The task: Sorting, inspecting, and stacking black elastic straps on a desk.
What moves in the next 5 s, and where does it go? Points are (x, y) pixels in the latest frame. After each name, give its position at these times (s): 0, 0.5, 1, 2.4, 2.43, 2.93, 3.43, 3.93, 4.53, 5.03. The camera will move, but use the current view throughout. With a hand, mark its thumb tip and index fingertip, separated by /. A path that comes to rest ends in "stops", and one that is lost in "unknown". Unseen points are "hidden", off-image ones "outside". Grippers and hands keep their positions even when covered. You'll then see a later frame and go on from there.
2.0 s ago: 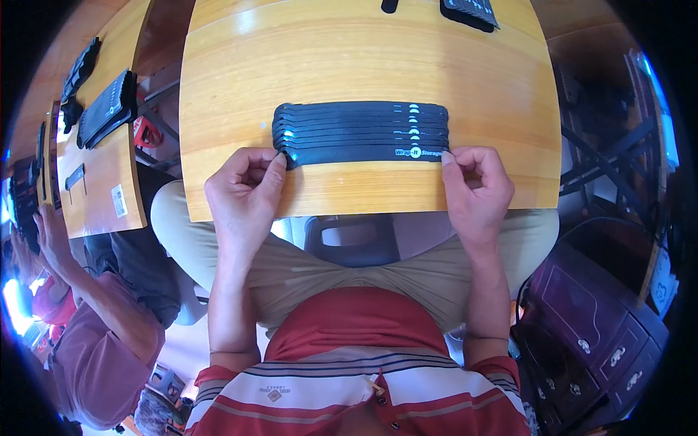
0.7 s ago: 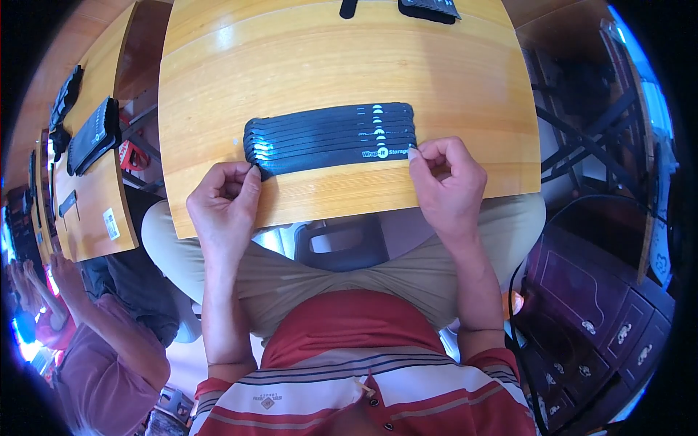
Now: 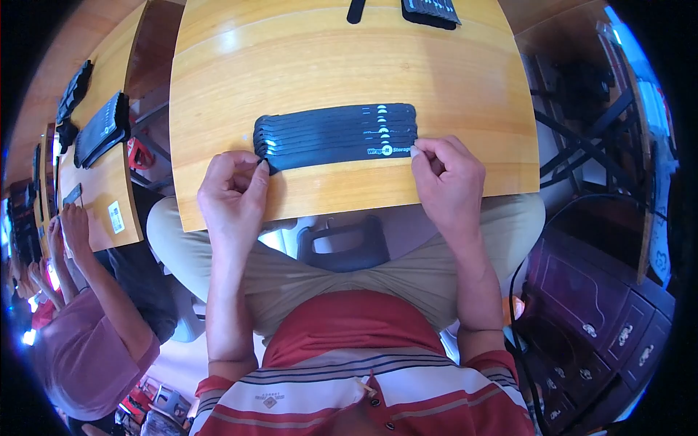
black strap with white logo: (357, 10) (357, 10) (357, 10) outside outside (320, 16) (271, 232) (332, 252) (329, 188) (331, 166)
left hand: (262, 166)/(259, 163) (266, 182)/(264, 164) (328, 203)/(306, 161) (309, 226)/(285, 191) (311, 229)/(288, 196) (329, 245)/(321, 226) (300, 225)/(254, 192) (307, 246)/(302, 229) (273, 197)/(274, 186) (270, 175)/(267, 168)
right hand: (419, 151)/(422, 147) (422, 154)/(423, 146) (353, 183)/(350, 155) (354, 19)/(370, 15) (355, 18)/(370, 15) (382, 42)/(380, 40) (369, 213)/(354, 204) (398, 226)/(399, 214) (424, 170)/(422, 160) (425, 160)/(426, 151)

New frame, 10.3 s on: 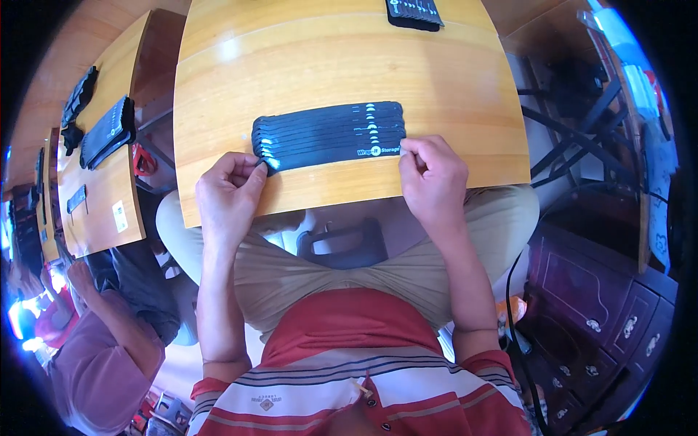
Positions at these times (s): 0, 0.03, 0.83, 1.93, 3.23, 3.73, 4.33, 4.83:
stack of overlapping black straps: (329, 133) (329, 133) (329, 133) (327, 131) (317, 142) (269, 229) (298, 257) (300, 205)
left hand: (261, 167)/(256, 164) (261, 167)/(256, 164) (323, 200)/(308, 152) (301, 215)/(281, 192) (284, 157)/(260, 121) (253, 193)/(232, 175) (231, 213)/(236, 221) (217, 160)/(251, 139)
right hand: (407, 152)/(407, 145) (406, 153)/(405, 143) (331, 193)/(334, 150) (353, 148)/(364, 97) (349, 146)/(346, 130) (305, 269)/(300, 264) (361, 256)/(361, 242) (358, 227)/(357, 212)

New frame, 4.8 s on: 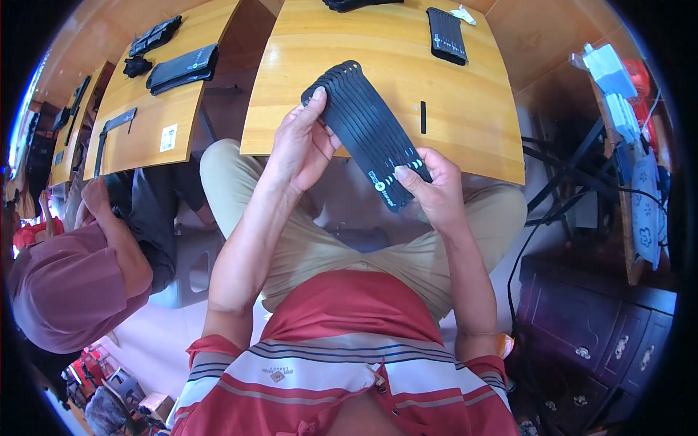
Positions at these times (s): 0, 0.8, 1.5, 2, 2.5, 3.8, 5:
stack of overlapping black straps: (366, 131) (382, 109) (425, 142) (456, 90) (462, 72) (441, 71) (411, 142)
left hand: (313, 90)/(340, 86) (353, 101)/(382, 107) (401, 110)/(441, 139) (457, 73)/(457, 79) (452, 67)/(445, 54) (433, 61)/(425, 55) (404, 116)/(412, 124)
right hand: (397, 169)/(396, 162) (405, 162)/(402, 156) (474, 101)/(465, 94) (478, 80)/(481, 75) (472, 72)/(466, 73) (450, 70)/(454, 68) (424, 143)/(447, 168)

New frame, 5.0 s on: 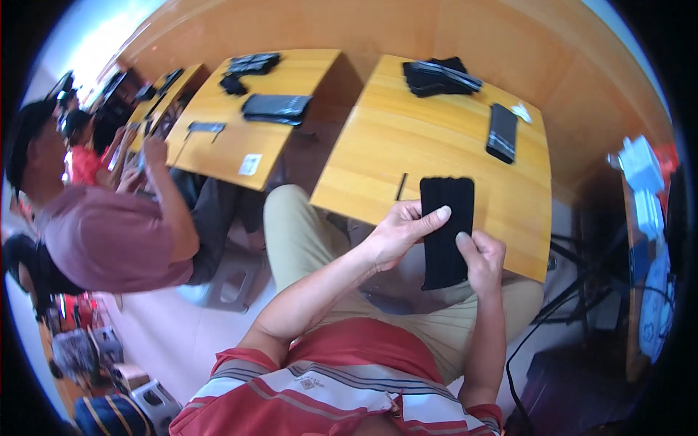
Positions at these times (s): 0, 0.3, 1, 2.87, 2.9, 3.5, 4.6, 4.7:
stack of overlapping black straps: (447, 232) (390, 258) (353, 259) (324, 255) (322, 253) (321, 250) (321, 236) (322, 235)
left hand: (445, 210)/(452, 218) (376, 224)/(387, 225) (330, 216)/(339, 219) (282, 231)/(300, 218) (278, 229)/(296, 216) (271, 226)/(288, 211) (256, 216)/(279, 201) (257, 215)/(280, 200)
right hand: (458, 234)/(473, 258) (401, 257)/(422, 273) (363, 257)/(383, 264) (355, 276)/(359, 270) (356, 277)/(360, 270) (356, 274)/(352, 269) (355, 261)/(355, 262) (355, 259)/(355, 261)

